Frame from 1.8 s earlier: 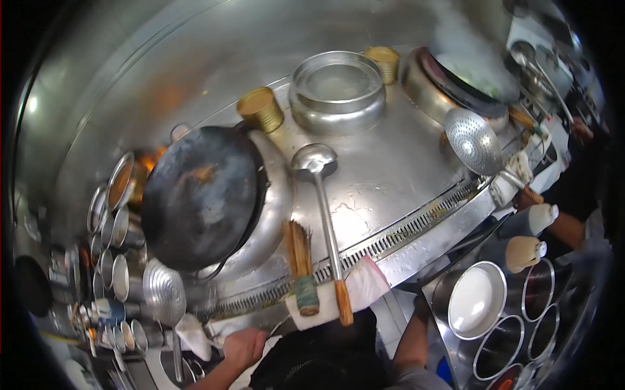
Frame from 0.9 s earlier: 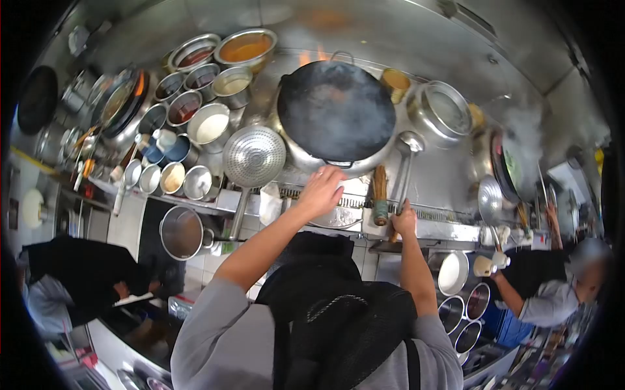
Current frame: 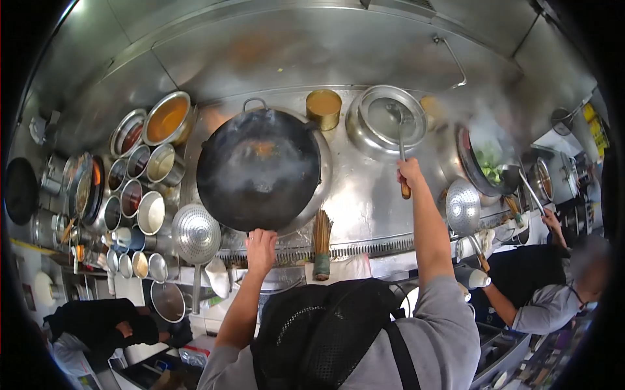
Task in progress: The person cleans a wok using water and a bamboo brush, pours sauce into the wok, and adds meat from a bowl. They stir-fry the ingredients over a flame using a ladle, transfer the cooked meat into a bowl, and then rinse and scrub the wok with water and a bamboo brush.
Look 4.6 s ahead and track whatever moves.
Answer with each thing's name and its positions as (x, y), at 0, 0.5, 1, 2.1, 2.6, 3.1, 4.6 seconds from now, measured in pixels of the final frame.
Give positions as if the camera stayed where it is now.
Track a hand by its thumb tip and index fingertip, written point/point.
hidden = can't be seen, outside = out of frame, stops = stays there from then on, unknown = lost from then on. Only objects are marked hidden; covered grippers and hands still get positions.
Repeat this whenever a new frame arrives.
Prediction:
steel ladle with wooden handle: (401, 146) (403, 165) (364, 168) (322, 179) (207, 210) (184, 211) (222, 218)
bamboo wok brush: (321, 246) (321, 246) (321, 246) (321, 246) (321, 243) (277, 171) (251, 176)
left hand: (275, 239)/(274, 234) (266, 191)/(264, 188) (287, 172)/(281, 163) (295, 240)/(288, 216) (203, 248)/(193, 237) (144, 240)/(143, 236) (199, 260)/(215, 262)
right hand: (397, 160)/(398, 166) (418, 188)/(402, 185) (366, 215)/(366, 206) (347, 197)/(329, 199) (309, 254)/(318, 234) (260, 197)/(273, 171) (261, 198)/(253, 175)

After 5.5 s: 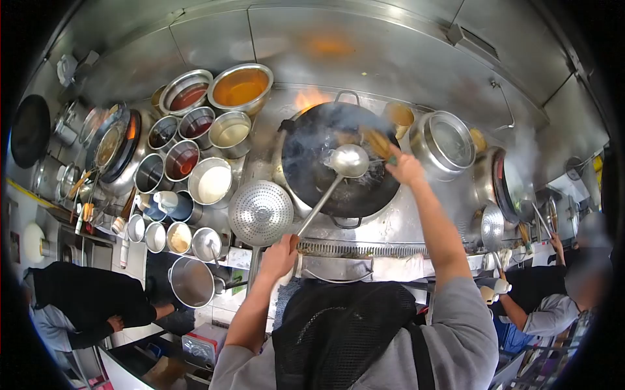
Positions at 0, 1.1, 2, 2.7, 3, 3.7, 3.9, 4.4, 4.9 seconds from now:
steel ladle with wooden handle: (322, 201) (447, 250) (393, 173) stops
bamboo wok brush: (381, 146) (486, 205) (362, 166) (319, 146) (364, 173) (352, 132) (331, 152) (353, 127) (347, 200)
small white cloth: (286, 274) (286, 274) (286, 274) (311, 237) (329, 231) (341, 230) stops
left hand: (299, 251)/(291, 234) (371, 290)/(374, 277) (283, 272)/(265, 254) (311, 234)/(306, 224) (322, 223)/(330, 222) (344, 223)/(343, 216) (344, 222)/(342, 216) (342, 225)/(339, 218) (340, 224)/(334, 224)
right hand: (388, 167)/(392, 145) (482, 226)/(493, 210) (369, 171)/(373, 165) (325, 166)/(333, 154) (378, 188)/(377, 174) (360, 151)/(365, 138) (341, 170)/(345, 157) (357, 149)/(364, 133) (370, 206)/(360, 194)

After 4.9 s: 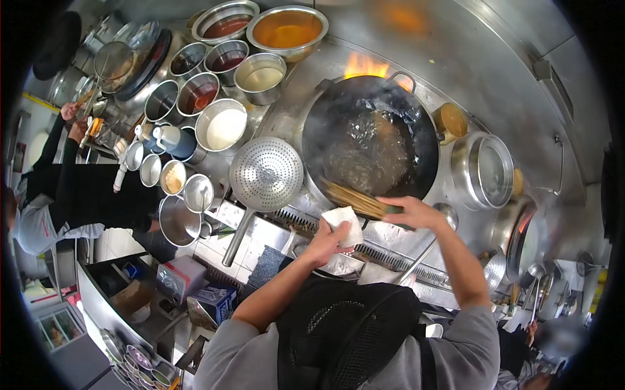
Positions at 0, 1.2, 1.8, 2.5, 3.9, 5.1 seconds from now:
bamboo wok brush: (363, 203) (370, 103) (387, 127) (363, 155) (363, 181) (365, 146)
left hand: (346, 223)/(340, 217) (351, 220)/(347, 206) (349, 220)/(351, 210) (351, 217)/(347, 209) (344, 216)/(348, 211) (349, 220)/(349, 214)
right hand: (386, 217)/(380, 196) (366, 105)/(363, 110) (386, 147)/(397, 135) (367, 174)/(376, 164) (366, 205)/(378, 189) (368, 167)/(377, 153)

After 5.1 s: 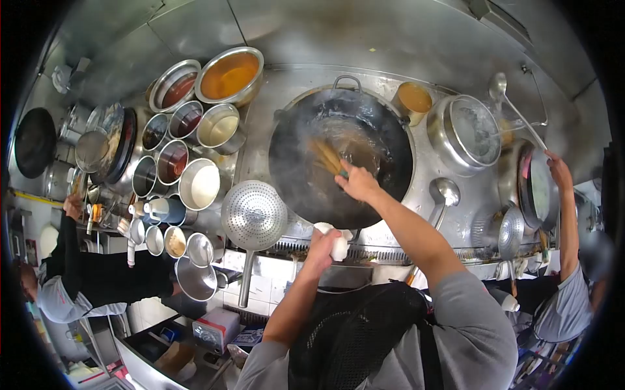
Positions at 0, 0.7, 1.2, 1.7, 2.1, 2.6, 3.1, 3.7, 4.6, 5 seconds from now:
bamboo wok brush: (330, 160) (303, 174) (301, 135) (323, 125) (319, 202) (320, 130) (312, 176) (376, 145) (334, 154) (387, 164)
right hand: (338, 179)/(344, 162) (313, 197)/(320, 179) (305, 154)/(315, 141) (318, 137)/(324, 135) (324, 207)/(327, 191) (315, 144)/(329, 137) (317, 186)/(325, 174) (385, 165)/(390, 144) (343, 171)/(350, 155) (397, 174)/(398, 157)

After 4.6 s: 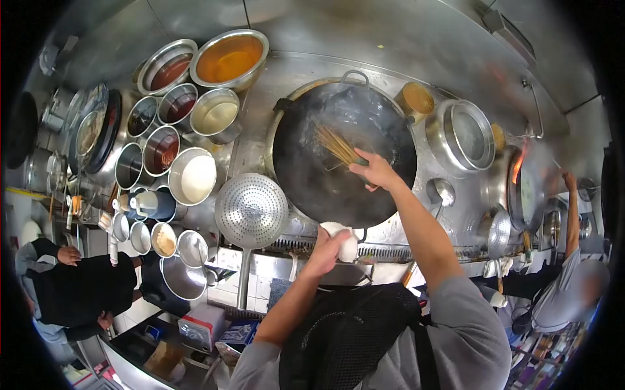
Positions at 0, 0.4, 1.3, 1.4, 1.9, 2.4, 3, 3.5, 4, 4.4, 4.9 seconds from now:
bamboo wok brush: (343, 150) (396, 164) (377, 176) (392, 170) (319, 192) (346, 142) (327, 139) (381, 142) (386, 178) (321, 165) (435, 190)
right hand: (353, 168)/(358, 152) (408, 175)/(407, 157) (387, 191)/(390, 176) (406, 183)/(405, 165) (336, 206)/(334, 188) (356, 162)/(360, 143) (334, 160)/(338, 147) (388, 160)/(393, 146) (401, 193)/(400, 174) (333, 184)/(335, 168) (431, 216)/(444, 200)

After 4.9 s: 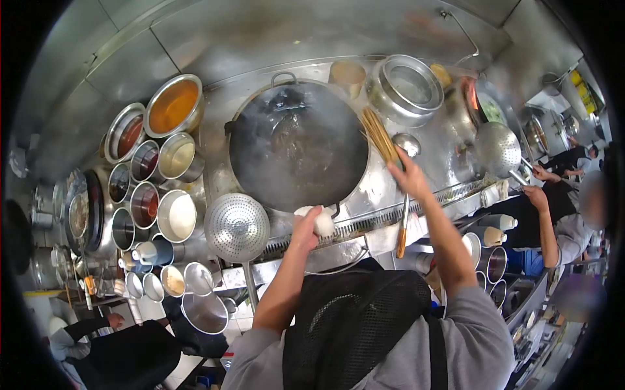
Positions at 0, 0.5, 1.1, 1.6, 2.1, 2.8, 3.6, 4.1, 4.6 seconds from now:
black two-handled wok: (299, 147) (300, 150) (359, 135) (313, 130) (297, 146) (351, 157) (298, 140) (291, 153) (297, 151)
bamboo wok brush: (383, 142) (435, 196) (458, 161) (405, 142) (391, 224) (416, 186) (273, 161) (313, 204) (369, 213)
small white cloth: (319, 221) (328, 230) (345, 236) (330, 224) (312, 219) (321, 243) (322, 208) (302, 240) (277, 274)
left hand: (319, 207)/(319, 207) (329, 221)/(320, 215) (352, 230)/(336, 221) (328, 213)/(306, 206) (311, 205)/(309, 204) (331, 242)/(312, 227) (318, 201)/(303, 205) (288, 234)/(283, 235) (280, 274)/(262, 265)
right hand: (389, 166)/(397, 148) (405, 226)/(412, 202) (433, 162)/(408, 152) (397, 166)/(397, 143) (396, 241)/(404, 216) (403, 183)/(406, 159) (288, 146)/(293, 128) (359, 167)/(352, 158) (385, 209)/(395, 191)

